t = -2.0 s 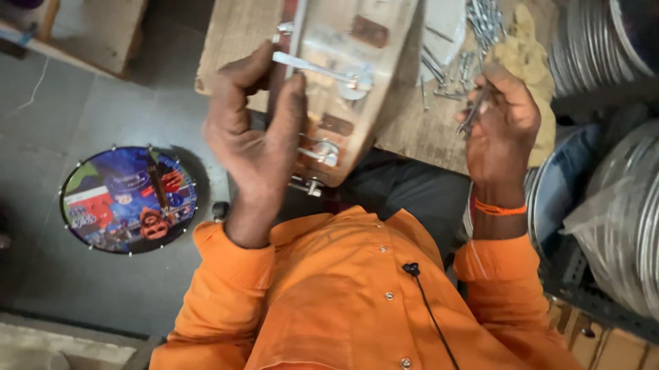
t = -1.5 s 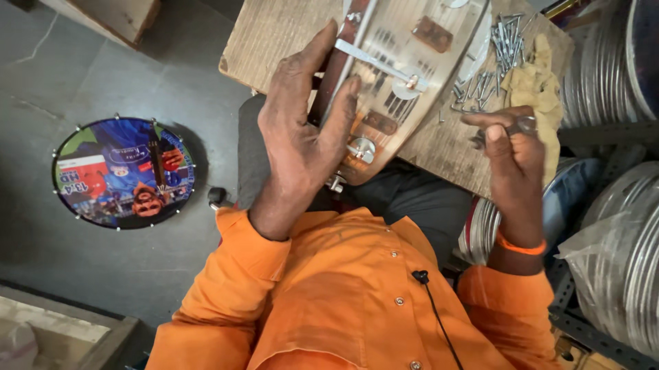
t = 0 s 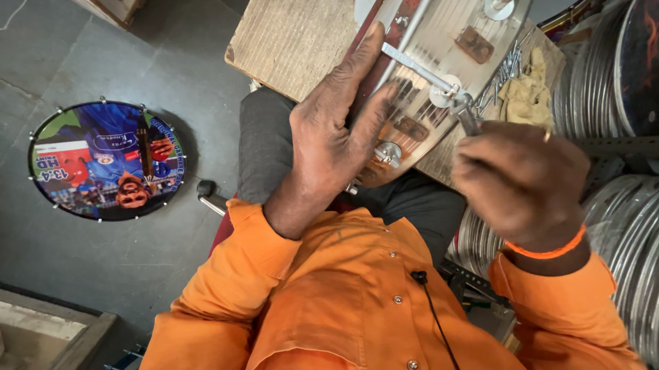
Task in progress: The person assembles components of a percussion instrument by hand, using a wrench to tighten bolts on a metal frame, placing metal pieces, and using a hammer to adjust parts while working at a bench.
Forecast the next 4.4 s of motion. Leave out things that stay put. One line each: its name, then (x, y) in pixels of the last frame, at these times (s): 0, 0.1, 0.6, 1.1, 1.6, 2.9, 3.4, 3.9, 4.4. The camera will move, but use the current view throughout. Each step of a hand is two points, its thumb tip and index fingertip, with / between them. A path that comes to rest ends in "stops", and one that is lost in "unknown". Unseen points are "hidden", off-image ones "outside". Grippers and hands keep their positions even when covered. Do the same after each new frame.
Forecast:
steel drum with red rim: (432, 77) (434, 75) (433, 79) (449, 77) (450, 75) (473, 79) (469, 82) (463, 75) (465, 68)
small open-ended wrench: (470, 123) (461, 132) (533, 67) (555, 57) (568, 158) (501, 161) (528, 115) (544, 95) (515, 135)
left hand: (392, 90)/(371, 42) (393, 90)/(371, 43) (389, 87)/(374, 39) (421, 88)/(406, 32) (443, 111)/(440, 54) (441, 104)/(434, 51) (435, 88)/(424, 44) (428, 86)/(417, 34) (434, 87)/(417, 42)
right hand: (451, 150)/(466, 163) (438, 160)/(447, 176) (556, 66)/(548, 34) (600, 28)/outside (571, 160)/(601, 148) (462, 181)/(472, 193) (561, 123)/(530, 129) (658, 49)/(642, 3) (506, 149)/(498, 146)

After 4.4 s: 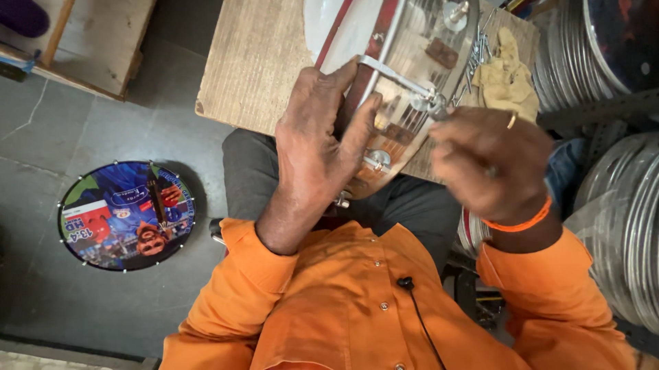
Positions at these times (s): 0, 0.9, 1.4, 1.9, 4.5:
steel drum with red rim: (396, 77) (389, 83) (400, 81) (397, 96) (323, 111)
small open-ended wrench: (455, 128) (491, 53) (442, 149) (477, 69) hidden
left hand: (374, 99)/(349, 63) (360, 105)/(340, 69) (372, 102)/(351, 64) (371, 111)/(351, 80) (283, 90)/(273, 86)
right hand: (450, 143)/(443, 141) (553, 21)/(529, 12) (435, 149)/(434, 151) (520, 41)/(515, 17) unknown

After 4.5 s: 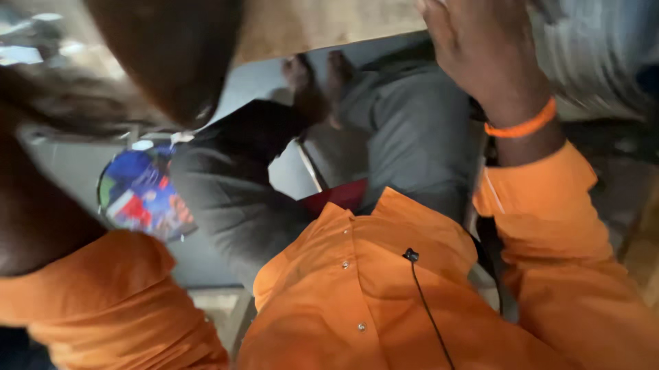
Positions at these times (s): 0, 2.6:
steel drum with red rim: (134, 57) outside
left hand: (6, 83)/(8, 81) (91, 73)/(57, 62)

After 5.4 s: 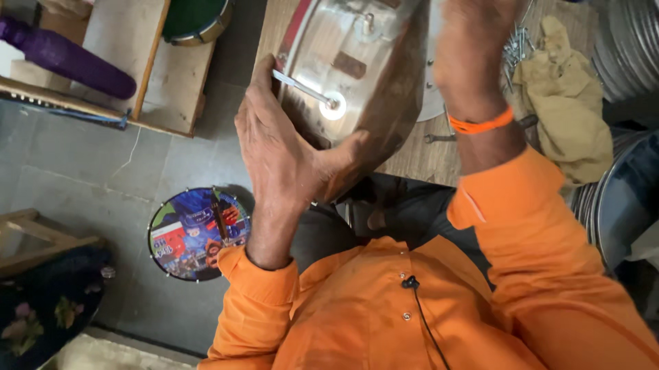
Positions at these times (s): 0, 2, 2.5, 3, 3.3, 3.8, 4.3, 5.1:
steel drum with red rim: (350, 87) (344, 119) (344, 120) (338, 121) (340, 121) (341, 123) (344, 123) (348, 124)
metal hook bolt: (301, 87) (311, 114) (315, 115) (308, 116) (309, 116) (312, 116) (315, 117) (321, 118)
left hand: (363, 132)/(263, 60) (293, 128)/(269, 103) (298, 130)/(276, 106) (315, 121)/(282, 109) (319, 122)/(283, 108) (318, 120)/(281, 106) (323, 122)/(283, 104) (327, 124)/(288, 104)

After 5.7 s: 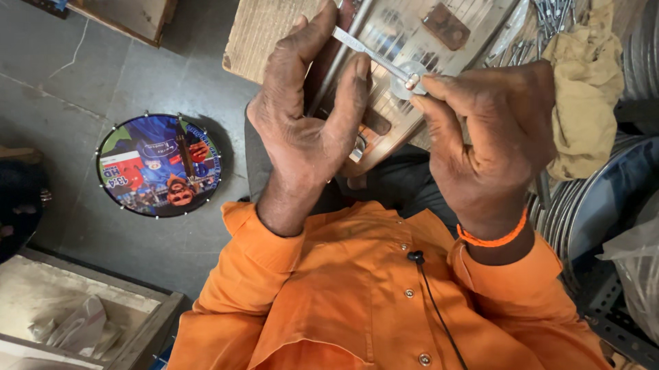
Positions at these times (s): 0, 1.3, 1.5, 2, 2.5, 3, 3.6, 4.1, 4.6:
steel drum with red rim: (404, 67) (412, 62) (419, 61) (427, 55) (438, 53) (437, 60) (437, 63) (500, 48) (469, 33)
small open-ended wrench: (479, 107) (479, 107) (479, 107) (479, 107) (479, 107) (479, 107) (479, 107) (455, 103) (450, 119)
metal hook bolt: (371, 54) (377, 41) (396, 24) (412, 22) (425, 24) (420, 26) (446, 24) hidden hidden
small metal nut: (420, 88) (434, 66) (457, 48) (471, 50) (482, 55) (477, 57) (466, 38) (462, 28) (458, 17)
left hand: (364, 66)/(326, 21) (431, 106)/outside (376, 53)/outside (389, 49)/outside (395, 51)/outside (390, 47)/outside (422, 47)/outside (477, 26)/outside (484, 52)/(452, 4)
right hand: (412, 95)/(436, 87) (439, 84)/(446, 59) (460, 60)/(477, 42) (469, 69)/(491, 28) (485, 68)/(506, 33) (481, 66)/(503, 60) (476, 58)/(494, 42) (455, 119)/(446, 97) (440, 129)/(444, 113)

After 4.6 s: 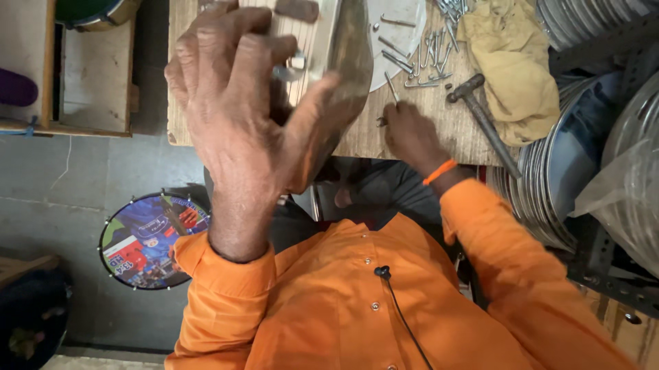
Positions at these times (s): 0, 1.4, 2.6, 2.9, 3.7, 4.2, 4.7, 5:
steel drum with red rim: (314, 72) (273, 79) (296, 75) (293, 79) (279, 83) (288, 81) (285, 81) (282, 81)
small open-ended wrench: (396, 120) (323, 83) (368, 60) (341, 107) (381, 22) (343, 115) (332, 70) (382, 17)
metal hook bolt: hidden (259, 65) (291, 70) (287, 67) (267, 81) (278, 72) (277, 76) (273, 75)
small metal nut: (299, 63) (308, 94) (333, 104) (328, 96) (312, 113) (319, 103) (320, 109) (317, 110)
left hand: (335, 82)/(288, 55) (334, 95)/(191, 28) (354, 104)/(226, 24) (349, 99)/(225, 28) (336, 105)/(204, 31) (347, 113)/(214, 25) (343, 115)/(213, 36) (341, 108)/(216, 25)
right hand: (389, 132)/(388, 116) (319, 99)/(323, 68) (397, 34)/(378, 20) (326, 136)/(330, 108) outside (341, 113)/(357, 90) (329, 50)/(329, 39) outside

